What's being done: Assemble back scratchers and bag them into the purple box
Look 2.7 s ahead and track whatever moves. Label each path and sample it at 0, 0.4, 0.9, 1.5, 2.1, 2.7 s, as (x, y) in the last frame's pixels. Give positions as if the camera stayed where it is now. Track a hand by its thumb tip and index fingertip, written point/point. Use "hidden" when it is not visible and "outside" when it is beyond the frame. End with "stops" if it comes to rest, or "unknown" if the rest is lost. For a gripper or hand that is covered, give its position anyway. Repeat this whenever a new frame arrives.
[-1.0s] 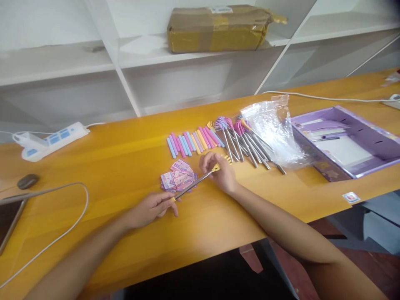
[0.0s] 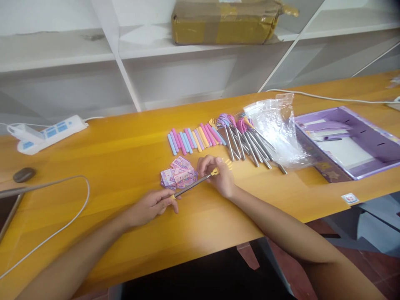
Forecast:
telescopic back scratcher with yellow claw: (199, 182) (197, 185) (193, 190) (189, 196) (187, 199) (186, 199)
left hand: (173, 199)/(178, 206) (174, 200)/(178, 208) (176, 202)/(176, 213) (176, 205)/(184, 199) (176, 207)/(180, 206) (176, 208)/(179, 207)
right hand: (217, 156)/(204, 173) (214, 163)/(203, 182) (206, 171)/(196, 189) (201, 180)/(189, 198) (197, 184)/(187, 203) (193, 185)/(185, 203)

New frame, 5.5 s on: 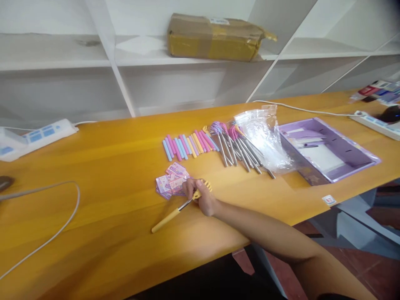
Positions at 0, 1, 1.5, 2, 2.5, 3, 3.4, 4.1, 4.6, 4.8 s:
telescopic back scratcher with yellow claw: (185, 205) (184, 209) (184, 209) (184, 209) (186, 206) (185, 208) (238, 181) (279, 201) (250, 180) (198, 196)
yellow handle grip: (166, 220) (165, 224) (165, 224) (165, 224) (167, 224) (173, 218) (178, 222) (180, 233) (175, 227) (172, 222)
right hand: (199, 180)/(191, 200) (197, 182)/(191, 202) (197, 183)/(191, 203) (197, 183)/(192, 203) (199, 178)/(194, 200) (196, 179)/(191, 201) (297, 115)/(294, 142) unknown

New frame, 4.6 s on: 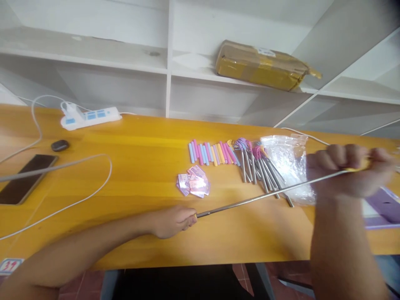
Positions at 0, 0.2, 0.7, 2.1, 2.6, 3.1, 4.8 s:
telescopic back scratcher with yellow claw: (275, 193) (220, 195) (199, 204) (292, 205) (298, 218) (284, 196) (256, 197)
yellow handle grip: (192, 217) (189, 212) (188, 210) (195, 218) (196, 225) (194, 220) (194, 215)
left hand: (200, 220)/(187, 226) (198, 212)/(186, 221) (199, 208)/(186, 218) (203, 222)/(187, 227) (202, 229)/(189, 232) (201, 222)/(189, 227) (203, 218)/(187, 224)
right hand: (375, 146)/(356, 171) (264, 158)/(247, 180) (219, 179)/(204, 199) unknown

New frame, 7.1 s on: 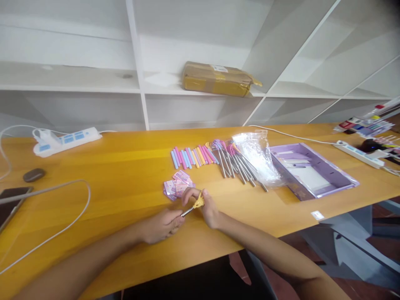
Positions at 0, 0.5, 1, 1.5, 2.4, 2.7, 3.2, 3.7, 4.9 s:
telescopic back scratcher with yellow claw: (186, 212) (185, 203) (184, 202) (152, 172) (171, 153) (181, 179) (174, 188) (177, 182) (173, 179)
yellow handle grip: (177, 218) (178, 211) (178, 210) (153, 192) (168, 168) hidden hidden hidden hidden
clear plastic bag: hidden (267, 167) (268, 167) (214, 111) (138, 159) (136, 169) (138, 166) (136, 166) (138, 171)
left hand: (187, 217)/(177, 228) (185, 210)/(184, 216) (184, 210)/(188, 209) (158, 185)/(163, 183) (159, 181)/(158, 183) (150, 174)/(150, 176) (148, 170)/(149, 175) (147, 169)/(147, 171) (152, 172)/(149, 169)
right hand: (206, 191)/(185, 208) (261, 146)/(270, 142) (278, 144)/(276, 144) (222, 124)/(223, 120) (170, 148)/(168, 154) (183, 179)/(178, 176) (178, 190)/(175, 186) (180, 185)/(176, 180) (181, 183)/(179, 180)

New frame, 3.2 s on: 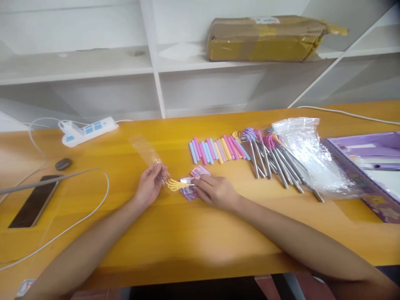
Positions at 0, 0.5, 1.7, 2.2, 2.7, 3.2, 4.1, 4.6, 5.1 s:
telescopic back scratcher with yellow claw: (191, 185) (194, 179) (189, 175) (178, 172) (171, 171) (165, 171) (163, 165) (166, 168) (164, 175)
yellow handle grip: hidden hidden hidden (191, 178) (188, 178) (181, 177) (171, 176) (179, 183) (180, 187)
clear plastic bag: (151, 159) (148, 160) (151, 165) (147, 162) (146, 163) (143, 161) (163, 168) (160, 164) (158, 171)
left hand: (161, 164)/(162, 169) (160, 163)/(160, 165) (165, 167)/(162, 163) (163, 165)/(162, 165) (162, 165)/(164, 165) (167, 168)/(168, 168) (176, 178)/(177, 174) (186, 194)/(188, 191) (189, 201)/(189, 197)
right hand: (195, 189)/(192, 183) (197, 183)/(193, 176) (199, 180)/(196, 176) (197, 182)/(196, 177) (196, 184)/(197, 181) (195, 187)/(198, 188) (192, 205)/(190, 190) (193, 197)/(191, 195) (192, 198)/(190, 188)

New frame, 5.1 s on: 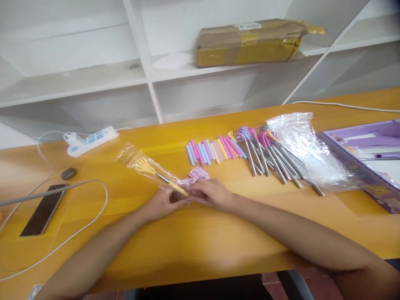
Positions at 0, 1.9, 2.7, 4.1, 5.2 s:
telescopic back scratcher with yellow claw: (162, 178) (185, 200) (191, 231) (195, 239) (199, 242)
yellow handle grip: (178, 189) (192, 220) (199, 256) (202, 265) (204, 270)
clear plastic bag: (156, 174) (184, 197) (191, 228) (195, 238) (197, 240)
pink label card: hidden hidden (199, 193) (187, 186) (190, 185)
left hand: (188, 202)/(188, 198) (190, 223)/(192, 216) (175, 180)/(175, 175) (177, 183)/(182, 182) (172, 189)/(185, 177)
right hand: (190, 199)/(188, 189) (195, 209)/(184, 202) (198, 200)/(194, 185) (198, 195)/(188, 186) (197, 179)/(194, 177)

